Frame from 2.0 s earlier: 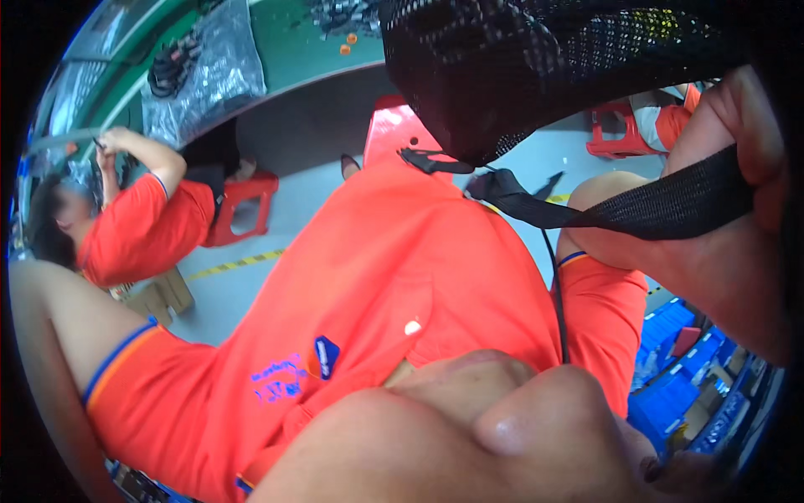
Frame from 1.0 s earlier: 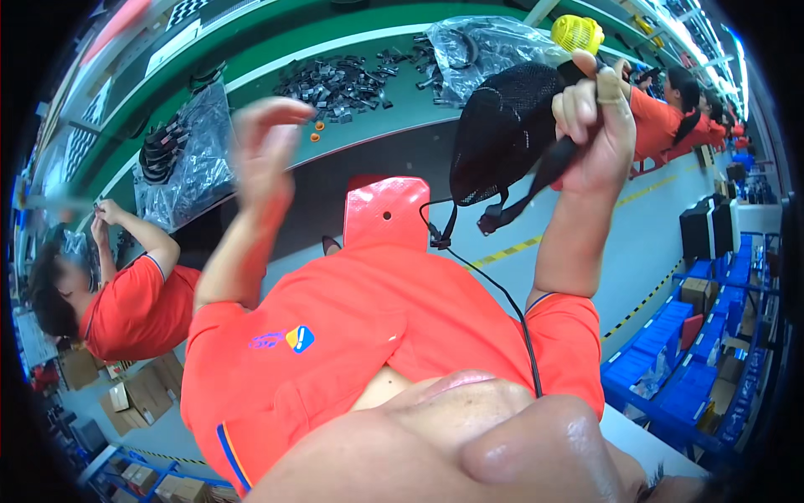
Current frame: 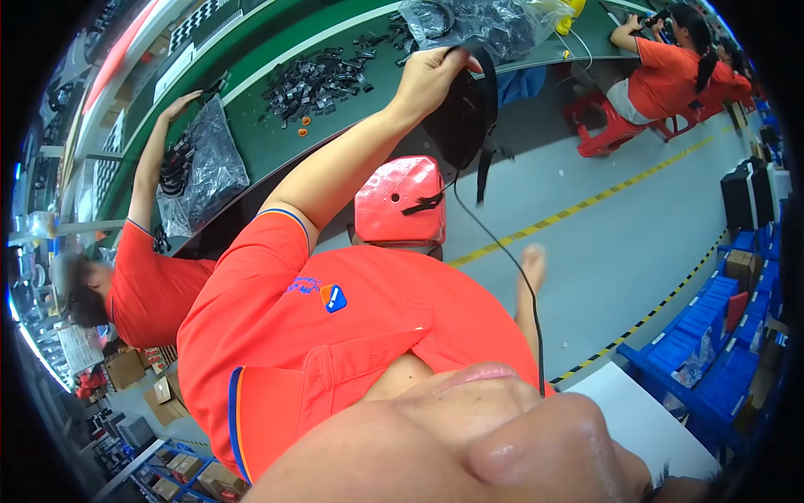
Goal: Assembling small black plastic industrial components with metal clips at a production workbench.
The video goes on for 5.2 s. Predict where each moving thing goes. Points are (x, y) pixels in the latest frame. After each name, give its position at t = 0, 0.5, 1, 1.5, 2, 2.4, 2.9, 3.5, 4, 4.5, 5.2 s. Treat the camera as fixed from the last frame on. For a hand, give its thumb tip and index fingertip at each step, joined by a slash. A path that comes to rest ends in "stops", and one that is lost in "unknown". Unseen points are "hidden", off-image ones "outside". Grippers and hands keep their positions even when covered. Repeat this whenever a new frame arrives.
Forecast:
black mesh pouch with straps: (461, 116) (514, 154) (462, 196) (488, 209) hidden hidden hidden hidden hidden hidden hidden
left hand: (472, 54)/(477, 67) (533, 102)/(544, 116) (520, 122)/(532, 133) (308, 211)/(309, 201) (297, 275)/(298, 272) (273, 292)/(275, 288) (274, 317)/(279, 314) (310, 298)/(312, 290) (300, 273)/(309, 266) (263, 227)/(275, 224) (255, 212)/(260, 205)
right hand: (527, 249)/(531, 248) (511, 169)/(532, 149) (471, 148)/(463, 139) (501, 218)/(512, 230) (518, 228)/(522, 246) (518, 243)/(516, 261) (525, 265)/(519, 283) (486, 216)/(489, 235) (350, 223)/(345, 215) (287, 196)/(288, 195) (259, 197)/(262, 198)

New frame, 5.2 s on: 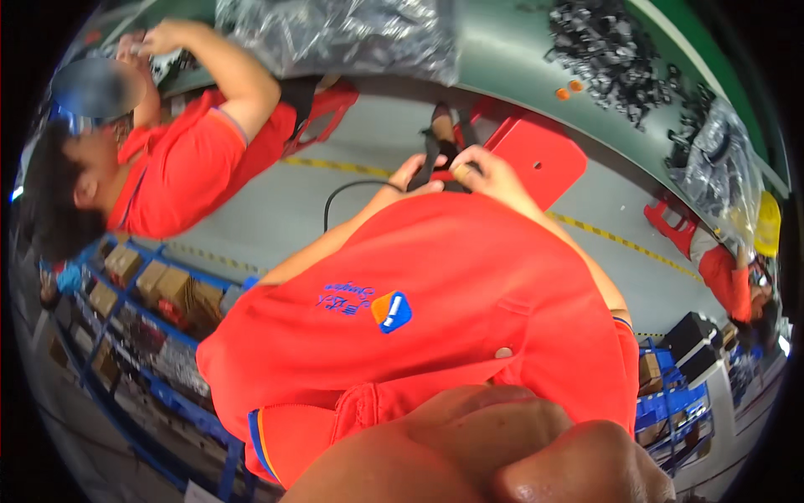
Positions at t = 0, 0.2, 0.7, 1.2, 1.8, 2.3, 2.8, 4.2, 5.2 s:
orange finger cot: (563, 93) (563, 93) (563, 93) (563, 93) (563, 93) (563, 93) (563, 93) (554, 87) (641, 66)
black headband with metal ends: hidden hidden hidden hidden outside outside outside outside (529, 6)
left hand: (440, 185)/(442, 162) (416, 175)/(423, 166) (514, 111)/(508, 103) (528, 114)/(530, 100) (360, 132)/(374, 139) (588, 164)/(615, 74) (664, 285)/(713, 242) (555, 92)/(558, 77) (653, 81)/(651, 64)
right hand: (457, 170)/(456, 167) (462, 158)/(460, 158) (598, 191)/(598, 191) (632, 137)/(636, 143) (637, 138)/(636, 134) (639, 138)/(639, 137) (644, 133)/(642, 130) outside (655, 76)/(653, 66)

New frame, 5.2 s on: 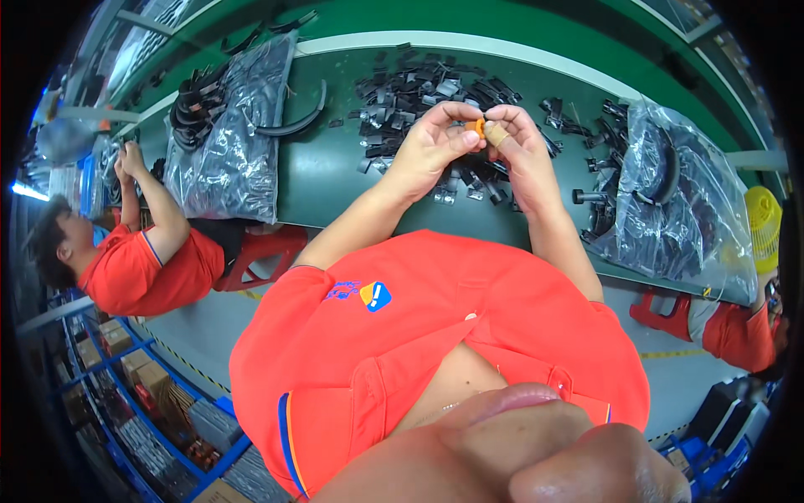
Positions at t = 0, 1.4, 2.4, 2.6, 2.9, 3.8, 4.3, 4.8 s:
orange finger cot: (476, 127) (528, 124) (516, 118) (522, 107) (521, 111) (541, 94) (551, 98) (545, 100)
left hand: (472, 132)/(474, 113) (514, 142)/(508, 112) (507, 103)/(504, 102) (511, 113)/(507, 101) (512, 123)/(511, 113) (518, 105)/(521, 93) (536, 115)/(536, 102) (532, 113)/(530, 105)
right hand: (490, 126)/(488, 115) (523, 126)/(538, 109) (524, 121)/(524, 98) (527, 116)/(531, 89) (525, 118)/(520, 90) (546, 102)/(548, 72) (554, 104)/(564, 72) (552, 106)/(549, 70)

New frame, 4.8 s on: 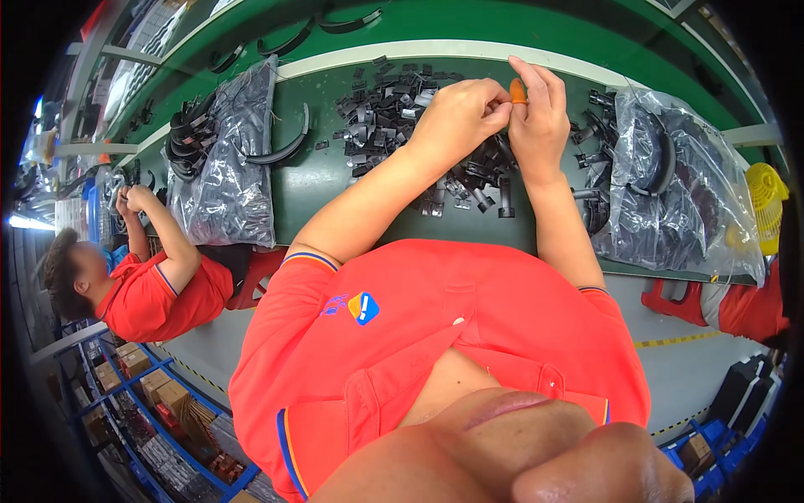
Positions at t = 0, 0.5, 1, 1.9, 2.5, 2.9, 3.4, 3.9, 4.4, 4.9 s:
orange finger cot: (518, 92) (516, 90) (504, 106) (523, 99) (515, 122) (524, 143) (492, 178) (507, 194) (525, 191) (549, 178)
orange finger cot: hidden hidden hidden hidden hidden (374, 211) (426, 152) (497, 153) (518, 168) (516, 153)
left hand: (505, 107)/(502, 100) (504, 104)/(503, 96) (502, 129)/(507, 128) (508, 117)/(508, 108) (478, 167)/(489, 153) (351, 207)/(353, 189) (424, 155)/(430, 138) (496, 161)/(500, 137) (505, 162)/(513, 145) (518, 129)/(531, 139)
right hand: (526, 97)/(515, 60) (523, 93)/(514, 58) (509, 100)/(506, 67) (519, 85)/(489, 70) (503, 109)/(496, 84) (512, 131)/(499, 109) (479, 158)/(454, 150) (498, 182)/(495, 154) (521, 177)/(513, 166) (537, 160)/(508, 159)

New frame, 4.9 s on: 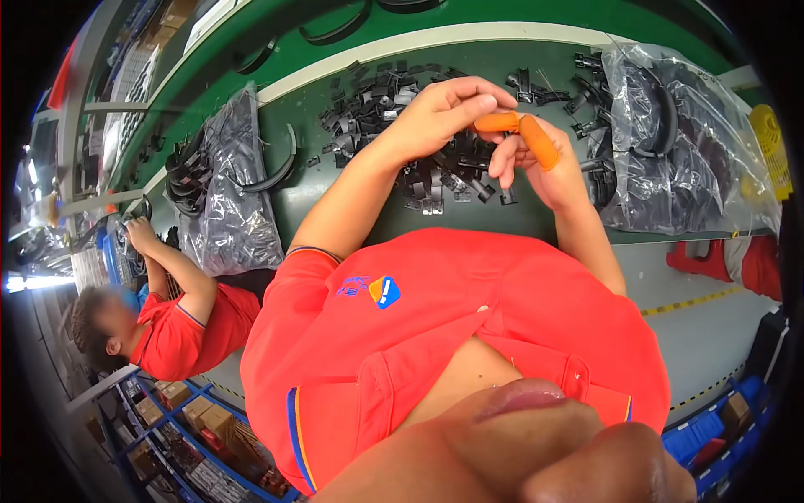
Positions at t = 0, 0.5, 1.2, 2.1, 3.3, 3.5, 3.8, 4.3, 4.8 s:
orange finger cot: (539, 142) (505, 197) (544, 137) (539, 152) (666, 180) (679, 175) (692, 182) (715, 175) (550, 134)
orange finger cot: (496, 122) (468, 187) (531, 67) (514, 91) (666, 156) (682, 151) (699, 154) (722, 140) (547, 108)
black headband with metal ends: (667, 118) (667, 118) (667, 118) (667, 118) (671, 122) (674, 115) (684, 112) (670, 112) (360, 145)
left hand: (493, 95)/(512, 105) (483, 158)/(480, 152) (516, 93)/(517, 78) (528, 106)/(533, 87) (441, 98)/(451, 69) (481, 149)/(499, 127) (497, 164)/(516, 144) (501, 150)/(520, 128) (331, 78)/(365, 59)
right hand: (521, 125)/(492, 131) (487, 190)/(463, 202) (544, 106)/(522, 58) (519, 122)/(502, 87) (672, 172)/(664, 150) (680, 165)/(676, 145) (692, 169)/(694, 150) (708, 149)/(705, 122) (536, 129)/(529, 107)

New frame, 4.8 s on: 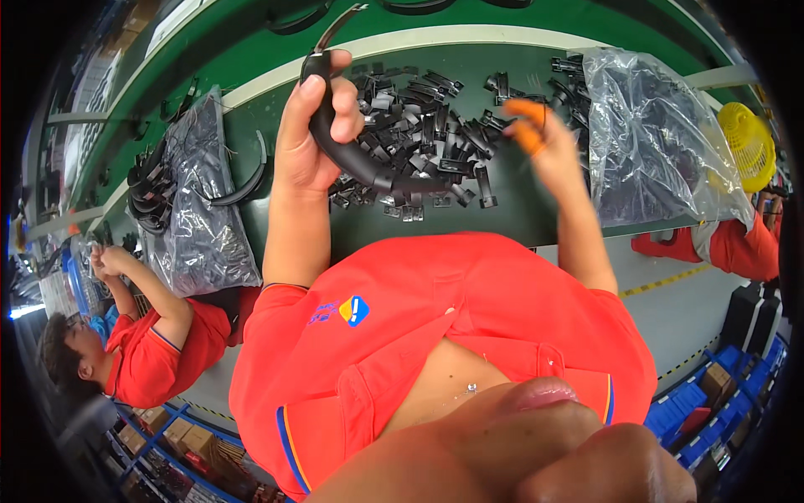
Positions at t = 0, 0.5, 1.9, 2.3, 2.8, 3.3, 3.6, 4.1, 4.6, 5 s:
orange finger cot: (526, 136) (542, 126) (494, 120) (505, 125) (509, 127) (538, 114) (522, 102) (520, 96) (508, 110) (495, 133)
orange finger cot: (525, 111) (546, 97) (500, 72) (508, 81) (508, 83) (504, 89) (502, 72) (506, 69) (472, 85) (485, 98)
black headband with metal ends: (345, 153) (393, 142) (419, 130) (422, 139) (424, 141) (424, 145) (423, 145) (421, 136) (419, 112) (426, 126)
small black plastic slider piece: hidden (529, 105) (472, 99) (479, 105) (481, 109) (477, 103) (480, 103) (483, 95) (473, 102) hidden
left hand: (317, 80)/(353, 61) (393, 77)/(445, 86) (427, 88)/(453, 83) (434, 91)/(460, 84) (440, 95)/(464, 89) (426, 91)/(453, 96) (425, 90)/(451, 98) (437, 96)/(451, 97) (438, 103)/(450, 121) (458, 123)/(454, 134)
right hand: (513, 131)/(506, 110) (542, 110)/(542, 98) (471, 108)/(474, 72) (481, 114)/(482, 84) (483, 116)/(484, 90) (519, 89)/(477, 90) (511, 81)/(483, 67) (503, 83)/(489, 74) (498, 90)/(457, 86) (480, 105)/(465, 104)

